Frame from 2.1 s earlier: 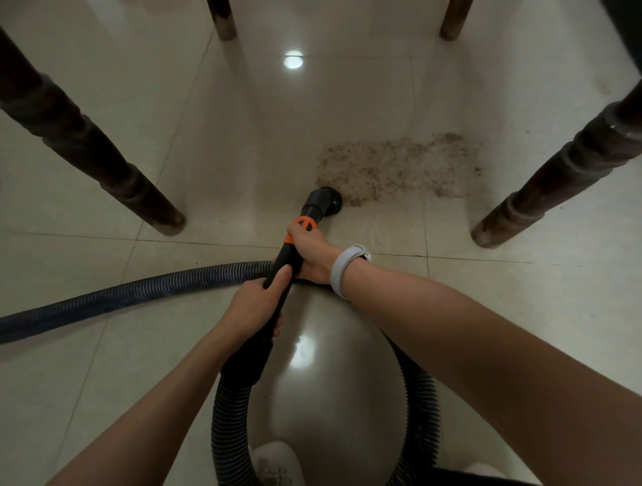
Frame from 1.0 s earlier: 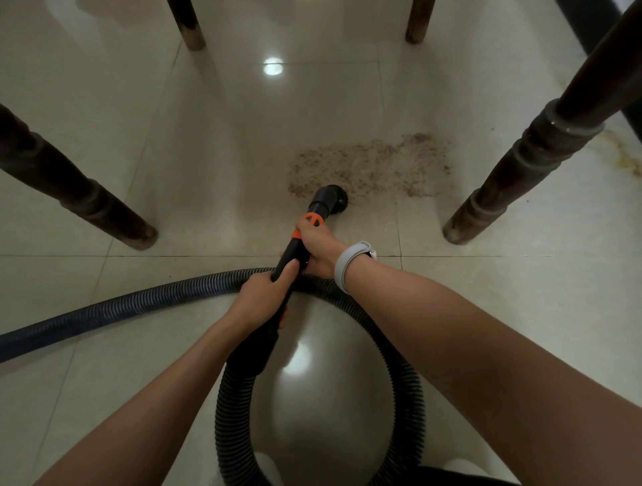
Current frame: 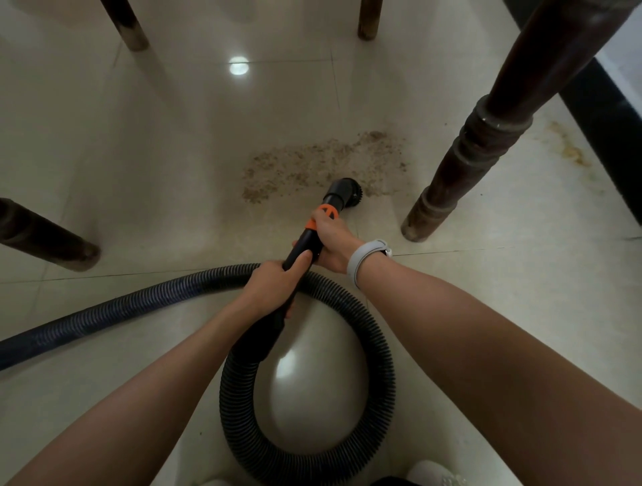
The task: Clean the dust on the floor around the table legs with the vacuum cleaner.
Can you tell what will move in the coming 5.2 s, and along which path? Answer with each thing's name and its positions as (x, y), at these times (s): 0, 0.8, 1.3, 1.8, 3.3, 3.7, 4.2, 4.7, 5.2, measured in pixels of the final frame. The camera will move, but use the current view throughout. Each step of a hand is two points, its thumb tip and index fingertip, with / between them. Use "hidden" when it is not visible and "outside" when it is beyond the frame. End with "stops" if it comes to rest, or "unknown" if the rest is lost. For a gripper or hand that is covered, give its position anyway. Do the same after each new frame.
black vacuum hose with orange-trimmed handle and brush nozzle: (307, 243) (344, 234) (363, 244) (340, 239) (311, 300) (296, 308) (271, 297) (241, 337) (282, 313)
left hand: (310, 252)/(301, 283) (350, 243)/(336, 270) (356, 266)/(345, 286) (339, 253)/(320, 266) (252, 310)/(249, 306) (240, 304)/(235, 264) (194, 316)/(192, 290) (157, 310)/(152, 287) (172, 319)/(156, 305)
right hand: (311, 217)/(307, 228) (350, 207)/(350, 216) (373, 214)/(369, 225) (341, 210)/(352, 222) (284, 276)/(300, 269) (259, 287)/(272, 283) (229, 271)/(251, 269) (205, 356)/(216, 346) (251, 332)/(260, 320)

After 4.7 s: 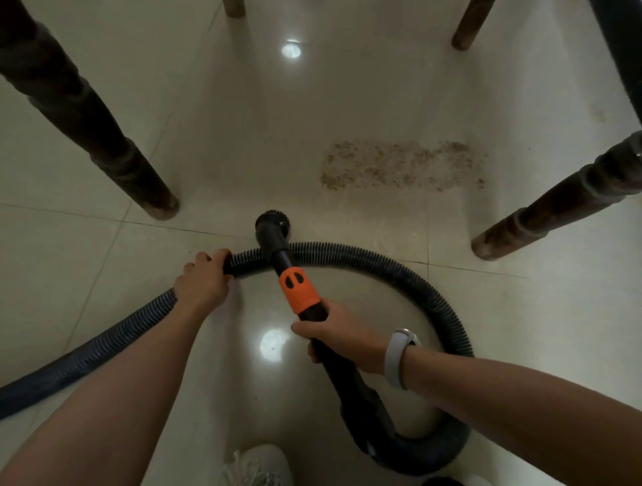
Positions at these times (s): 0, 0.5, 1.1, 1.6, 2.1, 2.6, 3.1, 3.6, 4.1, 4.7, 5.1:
black vacuum hose with orange-trimmed handle and brush nozzle: (313, 317) (357, 302) (348, 312) (328, 376) (335, 393) (353, 368) (380, 283) (364, 215) (392, 230) (385, 277) (384, 291)
left hand: (230, 273)/(226, 250) (241, 284)/(226, 268) (249, 253)/(239, 241) (277, 289)/(268, 263) (274, 312)/(267, 336) (333, 279)/(323, 288) (370, 322)/(355, 291) (289, 301)/(291, 276) (338, 307)/(318, 309) (298, 277)/(278, 289) (294, 292)/(291, 282)
right hand: (291, 327)/(301, 320) (340, 314)/(349, 304) (336, 320)/(348, 303) (346, 296)/(340, 264) (333, 329)/(339, 319) (324, 335)/(342, 328) (374, 244)/(379, 252) (386, 168)/(372, 178) (376, 181)/(383, 189) (359, 240)/(371, 234) (356, 261)/(368, 252)

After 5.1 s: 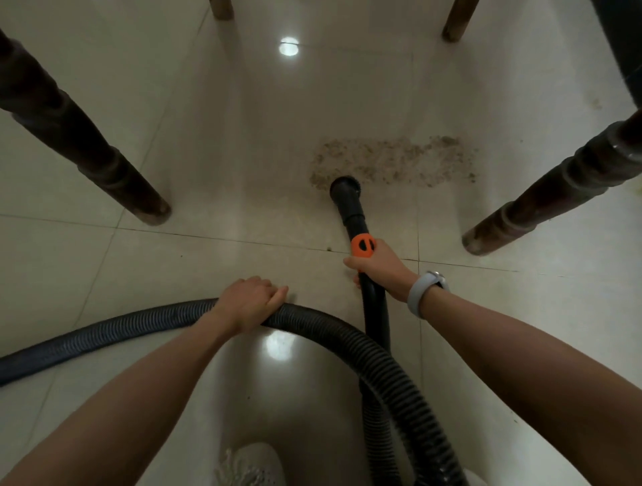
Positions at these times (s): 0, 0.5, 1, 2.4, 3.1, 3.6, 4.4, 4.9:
black vacuum hose with orange-trimmed handle and brush nozzle: (372, 289) (356, 301) (362, 286) (414, 282) (390, 280) (358, 297) (365, 331) (384, 308)
left hand: (283, 292)/(281, 283) (292, 323)/(290, 314) (289, 304)/(287, 298) (312, 284)/(307, 291) (324, 293)/(317, 294) (321, 309)/(306, 315) (329, 327)/(321, 320) (335, 339)/(326, 315)
right hand: (343, 260)/(356, 251) (331, 265)/(340, 253) (336, 243)/(344, 241) (405, 244)/(418, 244) (380, 240)/(398, 231) (338, 274)/(343, 275) (345, 303)/(361, 298) (365, 278)/(382, 274)

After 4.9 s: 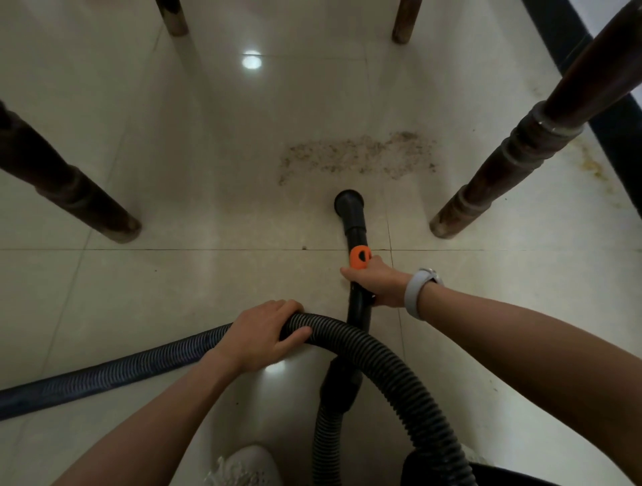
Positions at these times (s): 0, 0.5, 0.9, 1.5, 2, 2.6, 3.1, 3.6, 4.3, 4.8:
black vacuum hose with orange-trimmed handle and brush nozzle: (360, 297) (343, 301) (345, 302) (319, 290) (283, 316) (265, 256) (297, 258) (250, 241) (253, 226) (245, 193)
left hand: (314, 329)/(306, 309) (309, 291)/(298, 267) (308, 294)/(283, 290) (329, 326)/(320, 314) (306, 361)/(292, 325) (282, 289)/(275, 279) (303, 267)/(302, 282) (252, 243)/(259, 264) (252, 224)/(255, 240) (249, 193)/(243, 201)
right hand: (340, 271)/(357, 266) (309, 266)/(327, 278) (322, 284)/(336, 257) (333, 284)/(335, 261) (327, 205)/(334, 194) (337, 286)/(328, 273) (320, 232)/(319, 251) (260, 208)/(274, 224) (328, 263)/(317, 235) (327, 271)/(313, 240)

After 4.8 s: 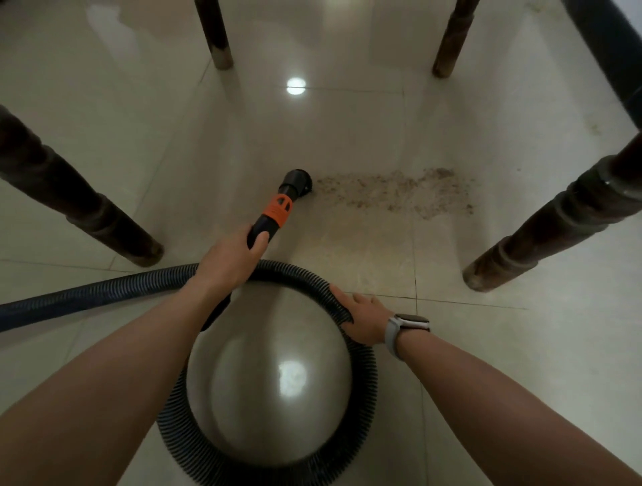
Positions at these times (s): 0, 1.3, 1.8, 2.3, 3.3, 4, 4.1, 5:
black vacuum hose with orange-trimmed handle and brush nozzle: (263, 229) (259, 225) (265, 253) (259, 228) (289, 260) (322, 262) (320, 263) (332, 225)
left hand: (266, 231)/(260, 238) (260, 224)/(261, 231) (263, 256)/(269, 255) (261, 229)/(254, 226) (291, 267)/(287, 263) (299, 290)/(289, 299) (299, 287)/(287, 301) (319, 275)/(311, 277)
right hand: (343, 317)/(331, 281) (327, 322)/(323, 282) (327, 324)/(324, 282) (324, 327)/(337, 286) (334, 248)/(328, 273) (333, 227)/(336, 236) (325, 230)/(321, 243) (320, 212)/(326, 223)

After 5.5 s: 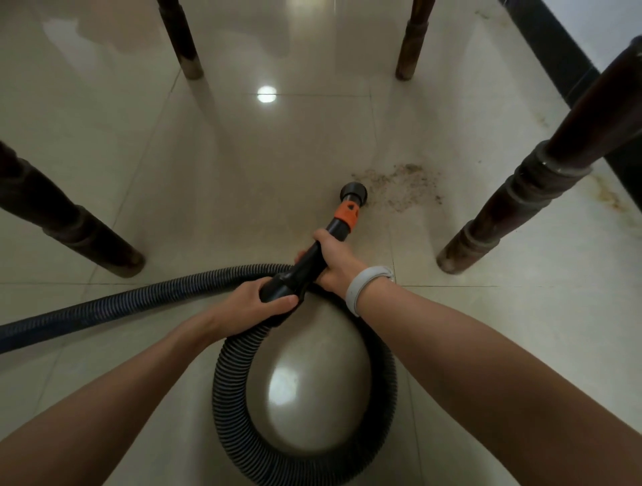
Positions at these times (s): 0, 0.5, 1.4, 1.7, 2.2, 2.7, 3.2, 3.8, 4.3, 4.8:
black vacuum hose with orange-trimmed handle and brush nozzle: (319, 253) (326, 266) (360, 218) (386, 214) (384, 200) (401, 204) (412, 221) (399, 256) (400, 216) (379, 181)
left hand: (298, 299)/(293, 297) (307, 311)/(304, 301) (350, 251)/(342, 258) (378, 244)/(366, 254) (373, 227)/(365, 245) (394, 224)/(387, 241) (402, 235)/(389, 249) (378, 277)/(363, 276) (391, 230)/(371, 236) (357, 208)/(349, 216)
right hand: (307, 236)/(311, 244) (318, 247)/(322, 254) (355, 202)/(358, 209) (380, 197)/(382, 205) (372, 183)/(375, 194) (393, 181)/(394, 196) (415, 197)/(411, 210) (403, 232)/(397, 245) (404, 188)/(397, 205) (377, 159)/(370, 176)

